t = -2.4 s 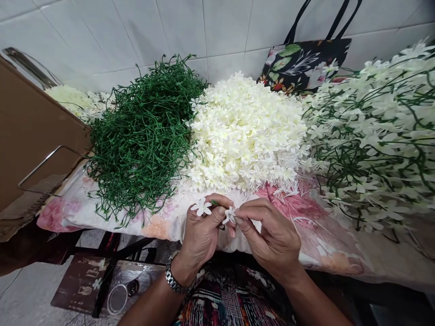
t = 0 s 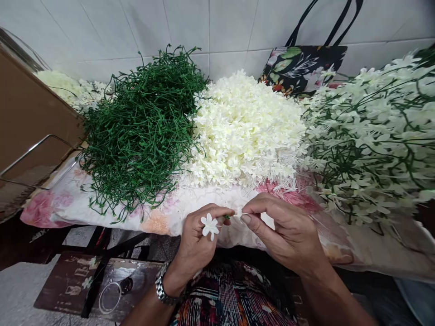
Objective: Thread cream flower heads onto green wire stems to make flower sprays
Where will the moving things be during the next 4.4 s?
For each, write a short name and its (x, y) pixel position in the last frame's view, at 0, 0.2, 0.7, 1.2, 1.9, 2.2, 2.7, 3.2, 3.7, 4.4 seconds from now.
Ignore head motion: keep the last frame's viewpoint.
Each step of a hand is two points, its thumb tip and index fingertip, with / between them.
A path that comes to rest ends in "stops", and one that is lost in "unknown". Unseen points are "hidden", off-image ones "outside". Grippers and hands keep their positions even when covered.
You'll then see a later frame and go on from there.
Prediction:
green wire stem with cream flower: (215, 223) (216, 224) (219, 227) (220, 225) (218, 221) (216, 225) (221, 227) (221, 225) (211, 230) (223, 232)
cream flower head: (239, 214) (239, 216) (233, 216) (230, 213) (226, 213) (229, 219) (230, 219) (228, 219) (228, 226) (234, 222)
left hand: (223, 218)/(239, 216) (225, 219)/(239, 225) (225, 222)/(229, 238) (221, 224)/(226, 235) (219, 223)/(221, 233) (221, 223)/(221, 238) (220, 228)/(223, 238) (217, 230)/(218, 235) (219, 225)/(222, 238) (224, 224)/(235, 229)
right hand: (246, 216)/(245, 222) (249, 218)/(243, 223) (242, 217)/(238, 225) (238, 216)/(234, 223) (234, 217)/(231, 218) (246, 223)/(239, 220) (238, 220)/(234, 227) (234, 218)/(230, 225) (251, 227)/(248, 219) (244, 220)/(238, 227)

